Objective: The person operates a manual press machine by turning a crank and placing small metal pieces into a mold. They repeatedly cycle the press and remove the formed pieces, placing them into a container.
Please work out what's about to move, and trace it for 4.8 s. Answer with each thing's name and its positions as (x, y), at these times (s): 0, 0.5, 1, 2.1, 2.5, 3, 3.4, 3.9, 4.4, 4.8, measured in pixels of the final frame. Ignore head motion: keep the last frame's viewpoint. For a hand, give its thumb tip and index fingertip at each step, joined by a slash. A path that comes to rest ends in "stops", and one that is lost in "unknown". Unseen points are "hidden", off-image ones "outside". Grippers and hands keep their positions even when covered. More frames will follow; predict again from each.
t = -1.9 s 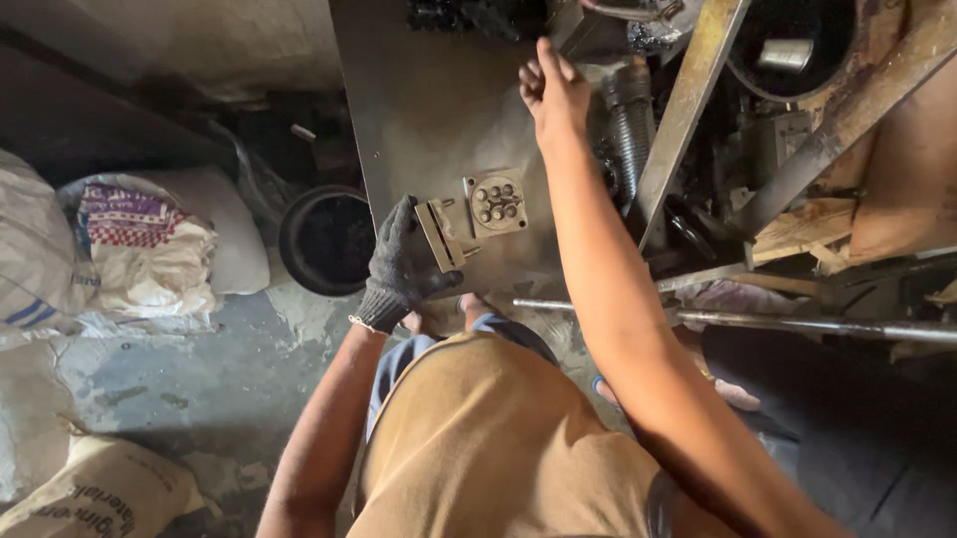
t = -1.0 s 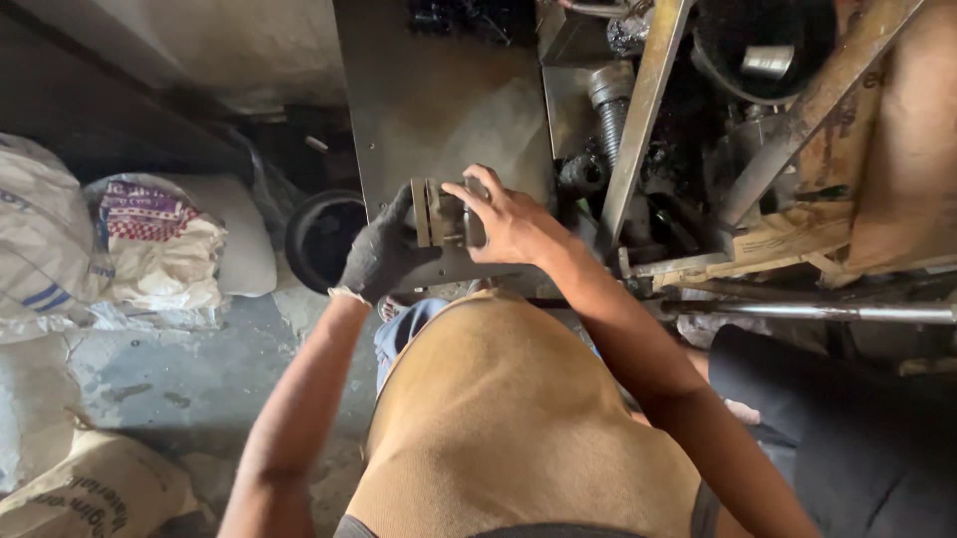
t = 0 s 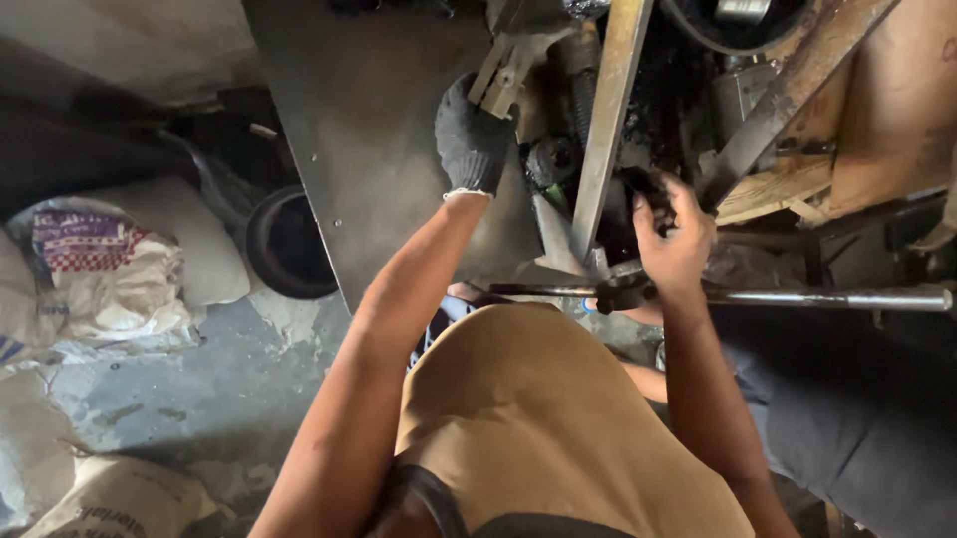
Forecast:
metal mold half with round cavities: (525, 60) (530, 32) (528, 32) hidden hidden hidden hidden hidden hidden hidden
long steel crank bar on screw: (621, 293) (621, 293) (621, 293) (595, 294) (588, 281) (594, 290) (593, 286) (597, 294) (595, 290) (562, 289)
left hand: (510, 103)/(475, 74) (530, 63)/outside (526, 51)/(507, 54) (408, 255)/(398, 230) (413, 253)/(409, 230) (499, 327)/(494, 310) (473, 324)/(461, 324) (478, 351)/(462, 346) (527, 300)/(521, 301) (514, 317)/(508, 316)
right hand: (639, 198)/(659, 175) (634, 195)/(642, 178) (636, 197)/(638, 192) (609, 278)/(628, 256) (602, 306)/(582, 289) (861, 217)/(868, 211) (830, 221)/(821, 214) (792, 206)/(774, 200) (802, 204)/(800, 193) (751, 99)/(762, 77)

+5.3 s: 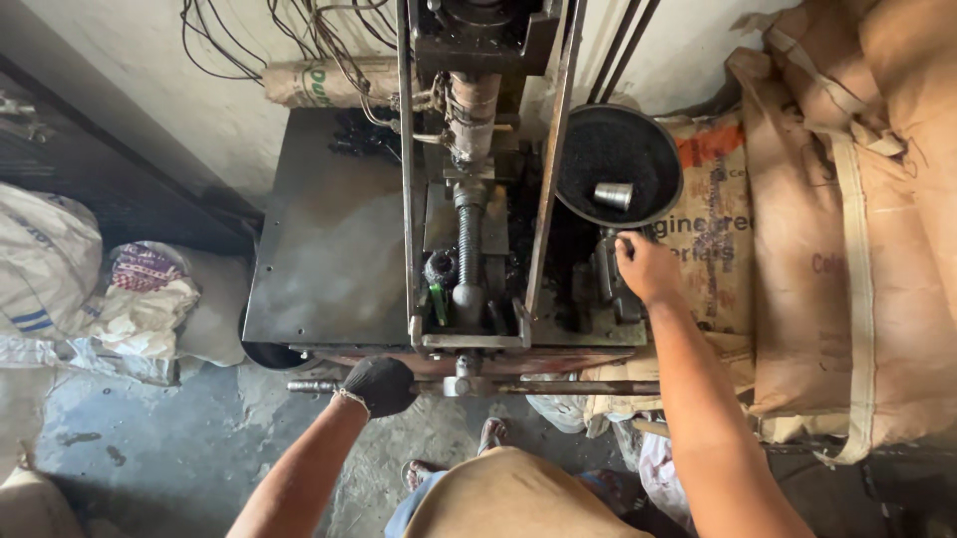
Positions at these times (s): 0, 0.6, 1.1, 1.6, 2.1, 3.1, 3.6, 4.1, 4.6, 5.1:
long steel crank bar on screw: (467, 386) (469, 387) (471, 388) (472, 386) (473, 386) (479, 375) (477, 359) (490, 366) (495, 373) (498, 372)
small steel cup: (613, 196) (613, 196) (613, 196) (613, 196) (613, 196) (613, 196) (613, 196) (613, 196) (613, 196) (592, 118)
switch lever with red band: (627, 245) (630, 245) (635, 243) (638, 243) (643, 245) (658, 223) (662, 248) (676, 255) (666, 243) (666, 243)
left hand: (412, 387)/(397, 392) (414, 388)/(399, 393) (417, 391)/(400, 394) (420, 387)/(403, 391) (420, 390)/(403, 392) (426, 376)/(413, 378) (422, 366)/(411, 363) (383, 376)/(367, 370) (368, 370)/(361, 366) (372, 375)/(362, 367)
right hand: (618, 242)/(621, 234) (619, 241)/(622, 235) (623, 237)/(626, 232) (626, 234)/(628, 227) (632, 235)/(633, 229) (663, 213)/(659, 205) (653, 285)/(661, 264) (673, 288)/(680, 273) (599, 198)/(594, 189) (572, 111)/(577, 109)

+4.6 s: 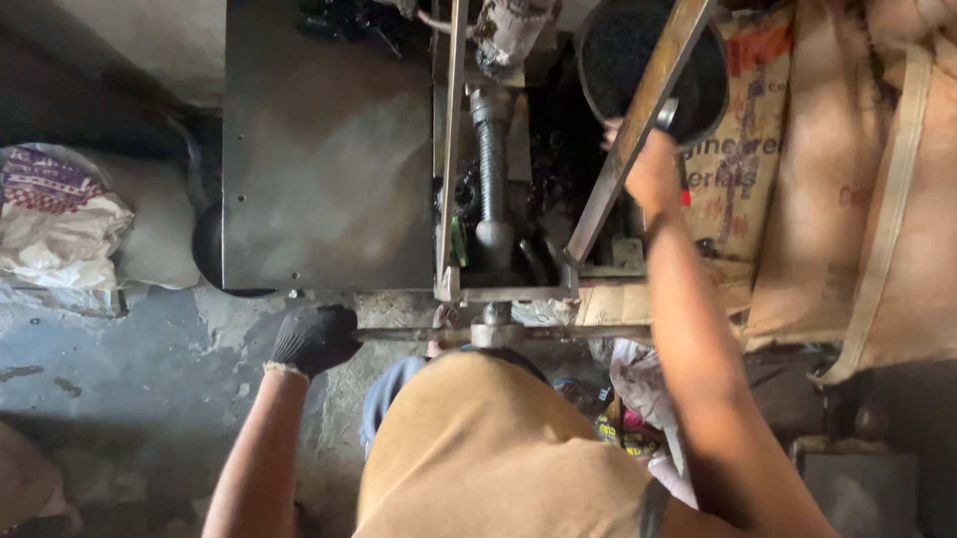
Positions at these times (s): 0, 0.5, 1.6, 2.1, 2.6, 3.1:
long steel crank bar on screw: (496, 333) (502, 338) (521, 350) (498, 336) (518, 340) (461, 318)
small steel cup: (665, 114) (635, 40) (615, 111) stops
left hand: (357, 336)/(347, 331) (363, 342)/(349, 333) (398, 341)/(398, 330) (320, 284)/(329, 272) (319, 293)/(330, 283) (360, 215)/(366, 200)
right hand: (619, 140)/(613, 129) (613, 32)/(620, 29) (836, 346)/(795, 363) (331, 341)/(347, 325) (691, 314)/(667, 320) (674, 280)/(685, 277)

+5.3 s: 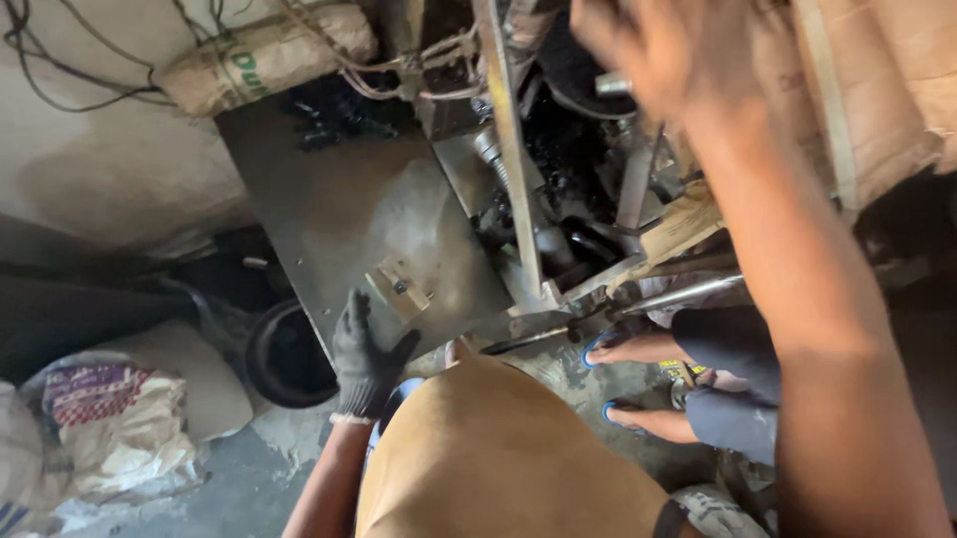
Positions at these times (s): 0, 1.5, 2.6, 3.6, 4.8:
metal mold half with guide pins: (395, 293) (400, 297) (375, 319) (388, 291) hidden
metal mold half with round cavities: (410, 284) (410, 284) (410, 284) (406, 285) (458, 129)
left hand: (415, 333)/(358, 290) (426, 321)/(381, 260) (399, 359)/(333, 302) (394, 337)/(364, 273) (443, 137)/(430, 122)
right hand: (574, 72)/(565, 66) (534, 292)/(529, 285) (430, 240)/(422, 218) (417, 306)/(410, 248) (567, 234)/(572, 217)

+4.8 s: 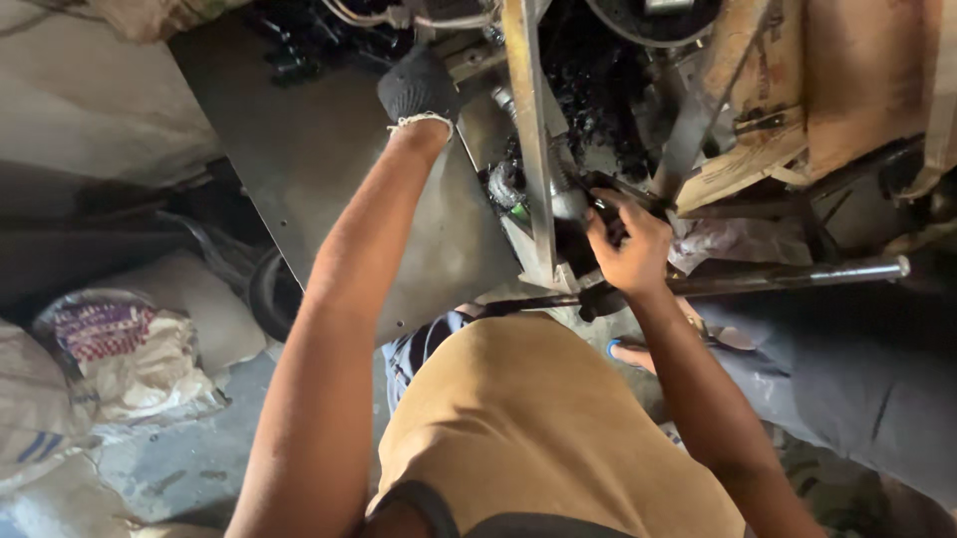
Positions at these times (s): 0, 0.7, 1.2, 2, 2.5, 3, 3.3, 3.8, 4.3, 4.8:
long steel crank bar on screw: (601, 300) (601, 300) (615, 298) (572, 302) (587, 287) (605, 284) (573, 293) (577, 286) (545, 296) (546, 296)
left hand: (452, 74)/(437, 54) (465, 79)/(453, 83) (420, 200)/(411, 174) (388, 306)/(385, 285) (509, 338)/(506, 296) (492, 341)/(479, 342) (461, 357)/(445, 366) (473, 359)/(457, 353) (501, 324)/(500, 321) (501, 333)/(498, 331)
right hand: (592, 211)/(601, 191) (589, 219)/(590, 207) (702, 280)/(718, 260) (567, 338)/(545, 315) (830, 168)/(833, 162) (819, 181)/(816, 176) (742, 188)/(733, 191) (747, 169)/(729, 168) (757, 127)/(764, 115) (686, 70)/(685, 54)

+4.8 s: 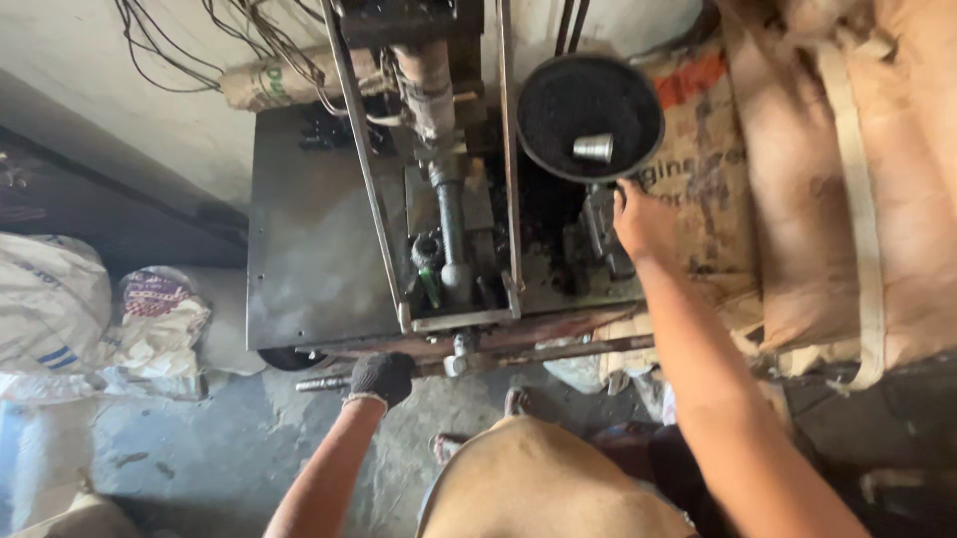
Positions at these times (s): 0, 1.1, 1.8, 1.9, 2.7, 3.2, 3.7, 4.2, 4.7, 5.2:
long steel crank bar on screw: (467, 363) (477, 366) (482, 366) (482, 366) (483, 367) (486, 365) (481, 345) (485, 345) (496, 347) (503, 353)
switch lever with red band: (624, 196) (628, 200) (628, 196) (627, 195) (632, 201) (635, 179) (657, 211) (654, 207) (660, 210) (655, 199)
left hand: (404, 374)/(406, 374) (426, 376)/(412, 380) (427, 378)/(410, 380) (426, 377)/(409, 380) (431, 379)/(424, 372) (430, 372)/(417, 373) (426, 361)/(420, 355) (422, 360)/(420, 354) (383, 369)/(370, 365) (380, 364)/(373, 363)
right hand: (616, 196)/(620, 184) (622, 193)/(623, 185) (624, 188)/(623, 181) (624, 188)/(622, 181) (631, 192)/(630, 183) (646, 174)/(643, 158) (644, 232)/(660, 214) (664, 245)/(672, 219) (676, 250)/(684, 224) (542, 145)/(542, 137)

